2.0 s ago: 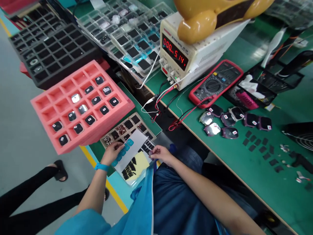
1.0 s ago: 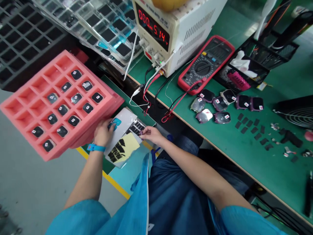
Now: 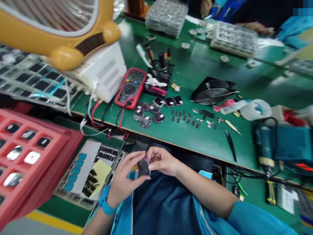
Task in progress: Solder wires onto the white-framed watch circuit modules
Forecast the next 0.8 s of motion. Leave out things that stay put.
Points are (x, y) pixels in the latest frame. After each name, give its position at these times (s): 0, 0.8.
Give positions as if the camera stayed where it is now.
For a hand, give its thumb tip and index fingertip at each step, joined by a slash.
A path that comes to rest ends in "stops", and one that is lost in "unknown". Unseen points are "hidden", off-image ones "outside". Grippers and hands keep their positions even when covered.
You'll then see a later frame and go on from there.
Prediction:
smartwatch module with wired battery: (144, 167) (202, 137)
black tweezers: (231, 145) (232, 137)
left hand: (148, 175)/(145, 156) (202, 143)/(203, 127)
right hand: (149, 169)/(149, 161) (229, 139)/(230, 142)

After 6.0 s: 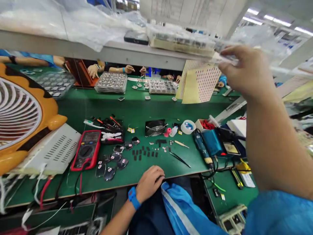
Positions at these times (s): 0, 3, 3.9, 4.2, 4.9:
smartwatch module with wired battery: hidden (180, 176) (160, 166) (160, 166) (160, 171)
left hand: (162, 176)/(164, 177) (178, 176)/(183, 169) (158, 169)/(158, 161) (161, 173)/(161, 164) (156, 172)/(157, 172)
right hand: (228, 50)/(222, 61) (220, 195)/(203, 188) (169, 171)/(166, 170) (168, 172)/(166, 175) (180, 159)/(182, 158)

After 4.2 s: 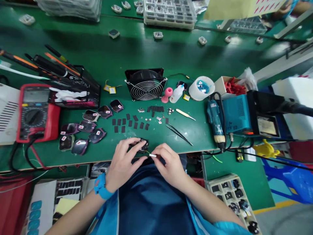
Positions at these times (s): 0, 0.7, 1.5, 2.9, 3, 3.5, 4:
smartwatch module with wired battery: (144, 145) (143, 151) (149, 145) (153, 146) stops
black tweezers: (179, 134) (180, 132) (180, 138) (175, 163) (174, 163) (175, 164) (183, 140)
left hand: (144, 153)/(146, 142) (136, 153)/(139, 152) (143, 150)/(145, 151) (148, 150)/(149, 154) stops
right hand: (154, 154)/(150, 157) (175, 136)/(179, 135) (181, 138)/(182, 140) (158, 160)/(154, 158) (158, 160)/(154, 159) (159, 159)/(154, 159) (171, 138)/(168, 139)

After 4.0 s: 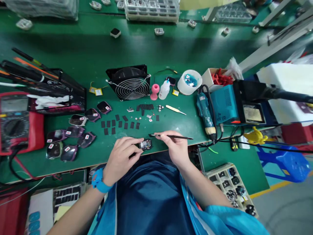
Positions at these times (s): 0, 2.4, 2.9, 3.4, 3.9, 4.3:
right hand: (160, 135)/(157, 136) (209, 173)/(213, 169) (206, 169)/(209, 165) (184, 155)/(185, 158) (141, 154)/(140, 150) (141, 153)/(141, 153)

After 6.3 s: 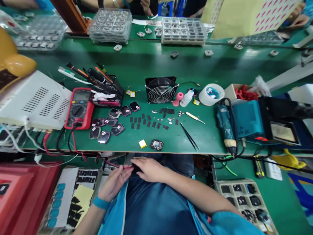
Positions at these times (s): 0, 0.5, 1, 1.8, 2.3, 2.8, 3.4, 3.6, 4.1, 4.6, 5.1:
red multimeter probe: (122, 166) (133, 184) (148, 192) (131, 145) (136, 144) (138, 144) (137, 146) (137, 146) (137, 146) (137, 147) (137, 148)
black multimeter probe: hidden (101, 168) (125, 161) (173, 147) (177, 147) (177, 147) (176, 147) (176, 147) (176, 147) (175, 147) (171, 149)
left hand: (124, 165)/(127, 169) (112, 173)/(107, 187) unknown
right hand: (135, 175)/(129, 168) (128, 182)/(135, 180) (137, 200)/(128, 194) (165, 144)/(162, 139) (163, 145)/(164, 147) (164, 145)/(164, 147) (163, 145)/(164, 148) (162, 146)/(163, 148) (162, 147)/(162, 148) (162, 147)/(161, 148) (161, 148)/(160, 150)

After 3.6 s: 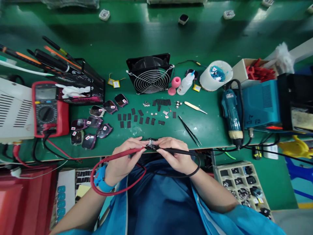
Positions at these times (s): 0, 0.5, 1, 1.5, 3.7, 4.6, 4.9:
smartwatch module with wired battery: (152, 144) (151, 144) (151, 146) (151, 146) (152, 142) (154, 141) (159, 144)
black multimeter probe: (175, 151) (174, 151) (173, 152) (169, 154) hidden hidden hidden
left hand: (143, 149)/(143, 149) (143, 149)/(143, 149) (142, 150)/(143, 150) (142, 152)/(142, 153) (140, 148)/(141, 143) (148, 147)/(152, 142) (160, 150)/(161, 143)
right hand: (158, 150)/(159, 153) (158, 151)/(158, 154) (157, 152)/(156, 154) (156, 153)/(155, 157) (183, 171)/(181, 172) (163, 148)/(165, 142) (189, 129)/(191, 133)

